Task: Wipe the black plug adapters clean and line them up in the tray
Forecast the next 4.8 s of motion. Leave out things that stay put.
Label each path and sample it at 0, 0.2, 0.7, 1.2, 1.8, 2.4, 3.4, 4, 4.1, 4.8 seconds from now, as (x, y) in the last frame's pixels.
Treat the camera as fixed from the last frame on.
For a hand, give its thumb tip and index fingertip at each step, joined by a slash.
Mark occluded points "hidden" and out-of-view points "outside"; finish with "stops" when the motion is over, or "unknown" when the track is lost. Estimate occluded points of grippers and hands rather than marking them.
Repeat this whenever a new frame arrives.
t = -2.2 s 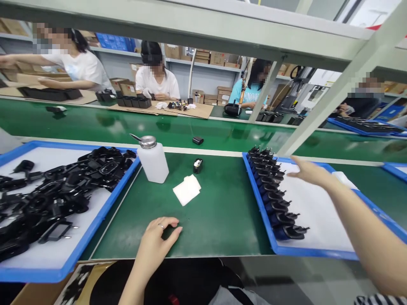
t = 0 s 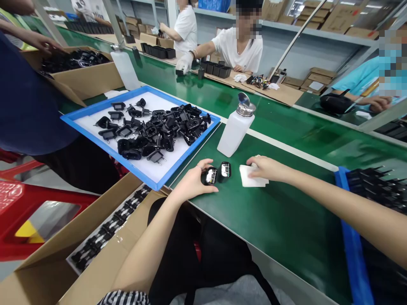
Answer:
white wiping cloth: (252, 176) (239, 159) (217, 185) (263, 194) stops
black adapter body: (210, 175) (211, 178) (209, 177) (210, 176) (210, 176) (210, 171) (212, 174) (197, 158) stops
black pronged plug cover: hidden hidden hidden (155, 155) (192, 160) (215, 157) (212, 169) (197, 151) stops
black pronged plug cover: hidden hidden hidden hidden hidden hidden hidden (166, 150) (162, 150) (235, 152)
left hand: (218, 190)/(213, 160) (218, 194)/(206, 152) (215, 188)/(207, 153) (159, 159)/(154, 148) (190, 166)/(187, 158) (219, 170)/(209, 165) (212, 183)/(205, 176) (167, 157)/(168, 146) (165, 155)/(166, 147) (233, 180)/(223, 166)
right hand: (250, 172)/(248, 166) (237, 158)/(241, 159) (229, 195)/(212, 191) (261, 162)/(260, 151) (215, 168)/(199, 154) (215, 160)/(210, 154) (212, 178)/(209, 172) (198, 157)/(199, 147) (203, 147)/(201, 136) (235, 153)/(236, 154)

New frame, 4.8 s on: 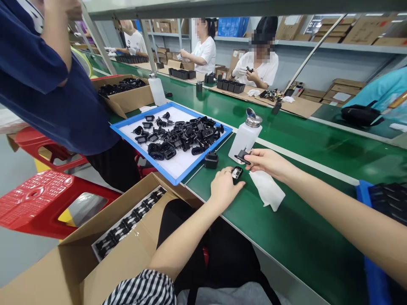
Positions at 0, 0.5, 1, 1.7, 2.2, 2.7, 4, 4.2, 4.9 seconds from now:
black adapter body: (237, 175) (229, 177) (230, 177) (236, 177) (242, 173) (212, 165) hidden hidden hidden
black pronged plug cover: (242, 157) (234, 173) (233, 174) (237, 173) (224, 167) (212, 161) hidden hidden hidden
left hand: (241, 183)/(232, 170) (232, 182)/(232, 169) (232, 182)/(232, 169) (232, 182)/(228, 176) (233, 178)/(234, 175) (199, 182)/(197, 175) (225, 193)/(219, 190) (226, 193)/(221, 191) (227, 193)/(227, 194)
right hand: (242, 157)/(243, 159) (236, 174)/(234, 172) (236, 176)/(234, 173) (235, 182)/(237, 178) (235, 181)/(234, 179) (211, 170)/(219, 150) outside outside (283, 148)/(285, 139)

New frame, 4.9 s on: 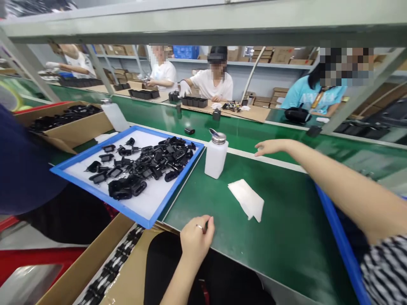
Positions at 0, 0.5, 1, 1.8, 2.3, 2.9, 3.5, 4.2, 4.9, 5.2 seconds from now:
white wiping cloth: (247, 199) (247, 199) (247, 199) (247, 199) (247, 199) (252, 190) (224, 128) (242, 144) (248, 171) (247, 170)
black adapter body: (189, 131) (189, 131) (224, 131) (224, 201) (220, 200) stops
right hand: (251, 156)/(251, 146) (198, 134)/(205, 127) (225, 141)/(225, 134) (225, 213)/(217, 196) (237, 198)/(230, 178) (248, 181)/(246, 179) (223, 130)/(217, 128) (241, 126)/(238, 135) (239, 159)/(246, 169) (237, 158)/(247, 168)

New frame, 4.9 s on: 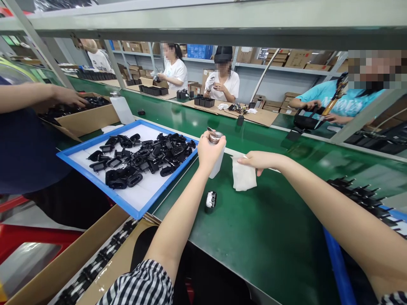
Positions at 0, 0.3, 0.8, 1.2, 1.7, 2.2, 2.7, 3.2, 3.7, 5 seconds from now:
white wiping cloth: (244, 174) (243, 173) (242, 153) (235, 142) (234, 133) (221, 137) (237, 133) (222, 129) (231, 129) (222, 135)
right hand: (235, 161)/(242, 171) (233, 160)/(243, 170) (236, 140)/(244, 152) (236, 128)/(239, 141) (235, 116)/(237, 130) (218, 135)/(212, 138) (242, 111)/(237, 124) (222, 119)/(217, 128) (230, 107)/(229, 123) (220, 130)/(215, 137)

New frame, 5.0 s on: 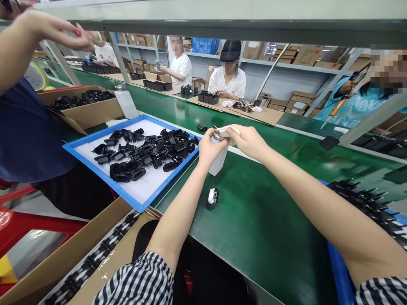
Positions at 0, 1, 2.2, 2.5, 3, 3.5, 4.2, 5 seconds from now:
white wiping cloth: (228, 131) (222, 126) (235, 174) (235, 174) (235, 174) (239, 176) (218, 192) (247, 189)
black adapter body: (213, 197) (213, 197) (213, 197) (213, 197) (211, 199) (222, 201) (220, 204) (220, 201)
black adapter body: (202, 128) hidden (234, 140) (246, 141) (227, 200) (232, 202) stops
left hand: (228, 138)/(222, 134) (228, 138)/(221, 134) (216, 153)/(202, 131) (204, 182)/(201, 163) (219, 213)/(212, 181) (231, 217)/(223, 176) (228, 213)/(213, 171) (228, 218)/(220, 174)
right hand: (226, 127)/(220, 133) (224, 119)/(219, 129) (228, 140)/(236, 135) (242, 148)/(246, 134) (224, 207)/(224, 179) (241, 171)/(243, 170) (221, 198)/(220, 204) (254, 177)/(243, 174)

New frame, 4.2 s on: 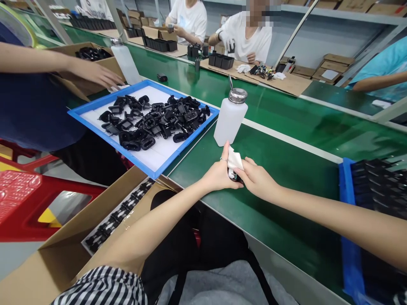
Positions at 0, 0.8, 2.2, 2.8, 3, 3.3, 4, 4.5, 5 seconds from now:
white wiping cloth: (235, 161) (269, 158) (234, 149) (253, 162) (226, 157) (228, 184) (235, 166) stops
black adapter body: (233, 175) (232, 172) (225, 184) (227, 183) (228, 183) (218, 179) (224, 179) stops
black adapter body: (245, 174) (243, 175) (225, 173) (225, 172) (225, 173) (225, 172) (222, 169) stops
black pronged plug cover: hidden hidden hidden hidden hidden hidden (142, 140) (225, 152) (223, 161)
left hand: (241, 184)/(226, 142) (241, 188)/(235, 145) (228, 193)/(211, 151) (230, 196)/(217, 153) (230, 196)/(221, 155) (227, 192)/(217, 152) (139, 146)/(143, 143) (218, 155)/(216, 151) (219, 170)/(219, 158)
right hand: (236, 168)/(234, 174) (277, 147)/(263, 145) (236, 151)/(235, 148) (259, 157)/(250, 153) (234, 165)/(223, 151) (251, 190)/(224, 184) (256, 165)/(252, 149) (223, 159)/(218, 142) (227, 163)/(224, 160)

